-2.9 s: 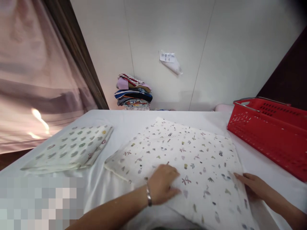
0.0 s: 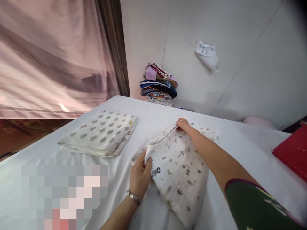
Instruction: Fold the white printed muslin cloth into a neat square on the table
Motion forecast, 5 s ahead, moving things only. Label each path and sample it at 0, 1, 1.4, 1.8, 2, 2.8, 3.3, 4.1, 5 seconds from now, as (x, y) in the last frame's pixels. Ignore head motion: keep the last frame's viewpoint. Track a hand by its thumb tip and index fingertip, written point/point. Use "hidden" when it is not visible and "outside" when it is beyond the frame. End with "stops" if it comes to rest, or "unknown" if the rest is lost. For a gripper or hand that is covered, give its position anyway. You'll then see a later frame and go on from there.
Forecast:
white muslin cloth with small prints: (177, 167) (175, 162) (178, 160) (185, 155) (203, 160) (204, 161) (205, 163) (206, 157) (203, 154)
right hand: (176, 122)/(179, 118) (199, 140)/(197, 134) (217, 139)/(221, 138) (219, 129)/(222, 126) unknown

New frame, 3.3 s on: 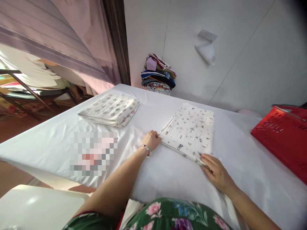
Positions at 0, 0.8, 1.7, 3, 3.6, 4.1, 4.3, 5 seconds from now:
white muslin cloth with small prints: (190, 131) (191, 126) (190, 127) (186, 134) (185, 136) (185, 136) (185, 135) (187, 134)
left hand: (158, 138)/(158, 140) (164, 134)/(164, 134) (166, 126)/(165, 129) (166, 126)/(164, 129) (170, 129)/(168, 131) (166, 127)/(164, 129) stops
right hand: (203, 168)/(199, 159) (180, 133)/(178, 132) (175, 126)/(173, 126) (182, 111)/(181, 114) (180, 109)/(181, 110) (179, 106)/(179, 109) (183, 106)/(182, 106) (180, 115)/(180, 112)

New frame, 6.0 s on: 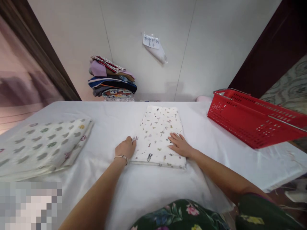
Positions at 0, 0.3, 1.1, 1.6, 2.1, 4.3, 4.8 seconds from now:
white muslin cloth with small prints: (160, 134) (160, 135) (163, 137) (161, 138) (165, 145) (163, 145) (152, 131)
left hand: (135, 140)/(132, 143) (135, 142)/(131, 143) (140, 162)/(141, 160) (129, 164)/(138, 160) (138, 178)/(145, 179) (140, 111)/(137, 112) (111, 126)/(109, 126)
right hand: (170, 145)/(168, 137) (172, 170)/(166, 154) (179, 166)/(174, 164) (186, 170)/(175, 165) (199, 174)/(190, 175) (191, 151)/(184, 147) (180, 120)/(180, 119)

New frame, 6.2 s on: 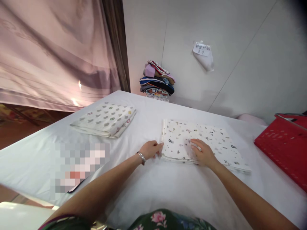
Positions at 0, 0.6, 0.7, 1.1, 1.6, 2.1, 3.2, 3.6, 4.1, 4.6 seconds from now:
left hand: (163, 144)/(158, 150) (162, 145)/(163, 144) (163, 145)/(163, 144) (164, 149)/(161, 150) (167, 151)/(162, 156) (163, 154)/(161, 156) (168, 158)/(165, 158) (166, 157)/(166, 158) (166, 157)/(166, 158) (164, 156)/(161, 158)
right hand: (193, 147)/(190, 142) (163, 145)/(167, 145) (165, 146)/(167, 145) (166, 154)/(167, 151) (170, 153)/(169, 154) (167, 158)/(165, 156) (169, 153)/(169, 156) (170, 152)/(170, 155) (168, 157)/(165, 154) (172, 152)/(170, 153)

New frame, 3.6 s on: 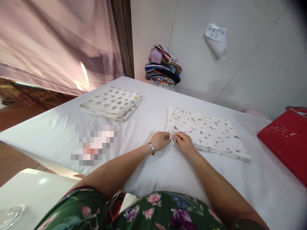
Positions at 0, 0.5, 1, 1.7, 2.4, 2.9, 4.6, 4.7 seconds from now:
left hand: (170, 140)/(170, 141) (170, 141)/(171, 142) (169, 139)/(166, 141) (168, 135)/(163, 138) (171, 138)/(166, 139) (170, 132)/(165, 137) unknown
right hand: (175, 135)/(174, 139) (173, 140)/(170, 137) (176, 135)/(175, 137) (179, 133)/(178, 133) (175, 138)/(172, 136) (180, 133)/(179, 130) (172, 142)/(167, 137) (172, 142)/(167, 138)

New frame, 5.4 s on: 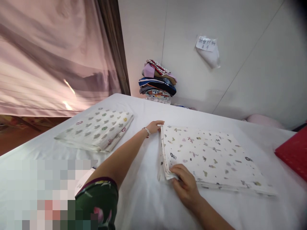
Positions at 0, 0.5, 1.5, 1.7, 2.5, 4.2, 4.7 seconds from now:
left hand: (160, 128)/(164, 123) (160, 128)/(166, 125) (163, 133)/(167, 129) (163, 132)/(166, 130) (158, 130)/(160, 130) (161, 126)/(159, 125) (162, 125)/(161, 125)
right hand: (175, 179)/(170, 172) (188, 172)/(187, 164) (192, 167)/(192, 160) (187, 171)/(185, 164) (172, 182)/(164, 178) stops

